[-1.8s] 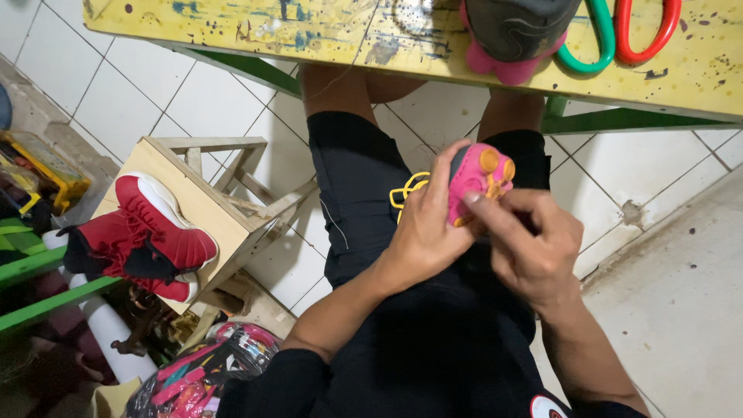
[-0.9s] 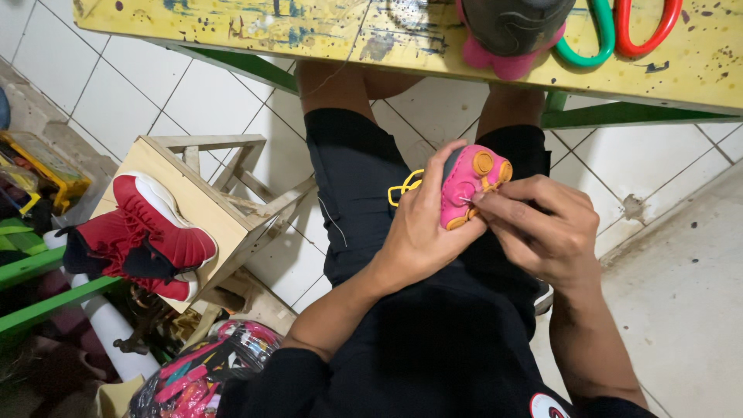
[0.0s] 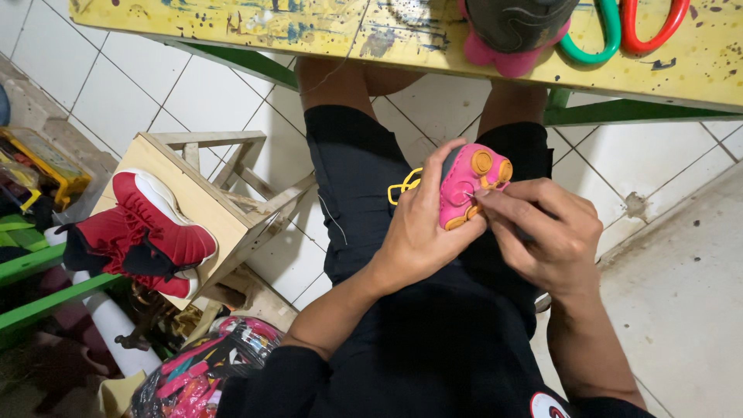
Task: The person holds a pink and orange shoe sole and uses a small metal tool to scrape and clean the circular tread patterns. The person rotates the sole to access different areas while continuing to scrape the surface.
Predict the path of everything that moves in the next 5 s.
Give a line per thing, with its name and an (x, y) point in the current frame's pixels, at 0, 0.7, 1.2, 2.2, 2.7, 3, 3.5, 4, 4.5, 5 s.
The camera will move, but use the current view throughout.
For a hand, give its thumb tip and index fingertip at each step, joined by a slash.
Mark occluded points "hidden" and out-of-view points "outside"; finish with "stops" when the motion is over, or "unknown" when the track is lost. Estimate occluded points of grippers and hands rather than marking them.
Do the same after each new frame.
pink and orange soled shoe: (471, 186) (477, 186) (478, 188) (474, 188) (484, 205) (486, 199) (486, 198) (487, 193) (491, 200) (487, 195)
small metal awl with wooden handle: (474, 199) (473, 201) (479, 198) (504, 200) (516, 201) (504, 204) (484, 208) (493, 204) hidden hidden
left hand: (481, 221)/(465, 141) (482, 223)/(475, 140) (495, 219)/(476, 144) (487, 220)/(470, 144) (509, 240)/(496, 160) (497, 235)/(490, 155) (498, 233)/(488, 155) (503, 225)/(483, 149) (505, 228)/(489, 154) (492, 218)/(481, 151)
right hand: (491, 199)/(479, 201) (489, 202)/(479, 204) (493, 202)/(491, 196) (497, 199)/(468, 197) (533, 181)/(523, 177) (504, 206)/(496, 201) (499, 216)/(494, 208) (495, 207)/(516, 205) (488, 207)/(531, 223) (479, 211)/(517, 224)

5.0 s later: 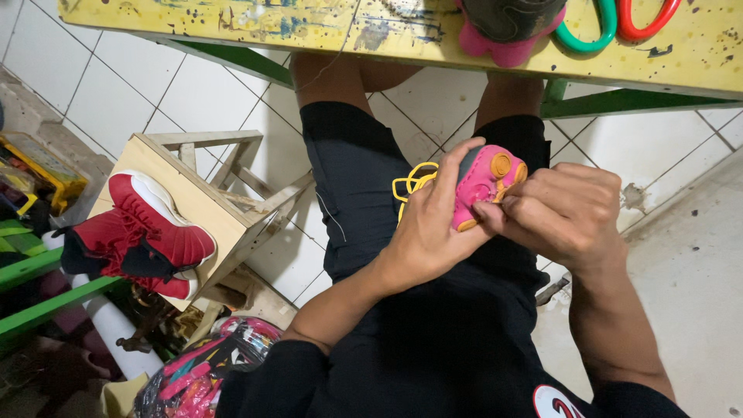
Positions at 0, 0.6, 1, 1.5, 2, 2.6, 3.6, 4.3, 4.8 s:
pink and orange soled shoe: (485, 187) (479, 181) (481, 178) (477, 176) (470, 187) (479, 188) stops
small metal awl with wooden handle: hidden (504, 206) hidden hidden hidden (484, 189) (533, 203) (487, 197) (486, 196)
left hand: (491, 210)/(479, 143) (497, 211)/(475, 138) (483, 212)/(476, 135) (480, 212)/(470, 133) (491, 217)/(475, 138) (494, 220)/(488, 140) stops
right hand: (478, 203)/(516, 215) (478, 230)/(526, 236) (476, 200)/(476, 195) (470, 211)/(469, 212) (518, 209)/(501, 171) (502, 199)/(493, 190) (518, 185)/(471, 189) (514, 201)/(497, 195) (503, 198)/(495, 195)

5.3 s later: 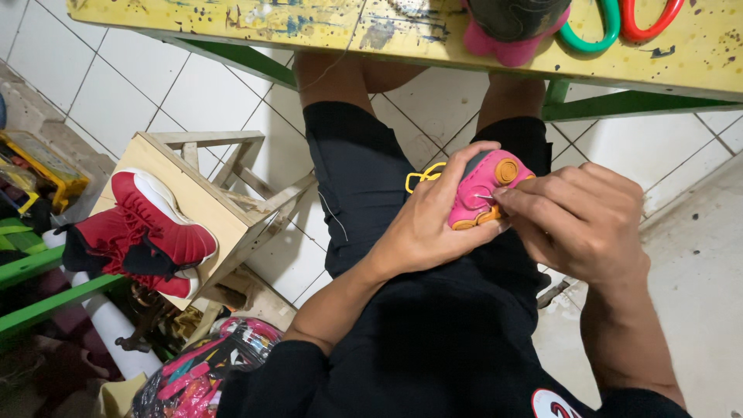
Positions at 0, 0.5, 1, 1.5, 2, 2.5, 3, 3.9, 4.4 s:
small metal awl with wooden handle: (488, 197) (487, 199) (520, 206) (508, 200) (496, 194) (482, 194) stops
right hand: (499, 195)/(505, 196) (502, 190)/(506, 196) (472, 195)/(511, 202) (455, 237)/(488, 231) (499, 189)/(520, 201) (511, 189)/(493, 194) (507, 192)/(484, 192) (514, 196)/(500, 197) (515, 185)/(502, 196)

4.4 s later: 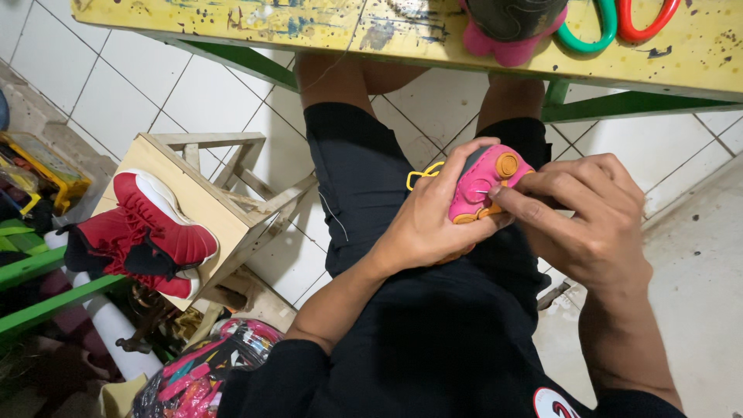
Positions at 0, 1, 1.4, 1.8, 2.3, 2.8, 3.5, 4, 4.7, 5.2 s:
pink and orange soled shoe: (485, 186) (485, 184) (485, 185) (483, 185) (482, 184) (484, 186) (479, 191) (468, 204) (464, 213) (461, 227)
small metal awl with wooden handle: (486, 194) (490, 190) (486, 192) (483, 190) hidden hidden (500, 195) (510, 209) (524, 229) (582, 182)
left hand: (507, 219)/(497, 144) (509, 219)/(498, 142) (509, 219)/(498, 142) (510, 217)/(497, 141) (506, 219)/(496, 143) (506, 221)/(496, 145) (502, 221)/(496, 145) (477, 238)/(487, 155) (484, 239)/(480, 160) (483, 240)/(473, 163)
right hand: (513, 183)/(501, 195) (505, 187)/(502, 190) (506, 188)/(497, 191) (511, 180)/(497, 191) (507, 194)/(498, 193) (508, 195)/(497, 194) (504, 202)/(471, 193) (492, 217)/(474, 214) (485, 204)/(492, 208) (574, 188)/(577, 158)

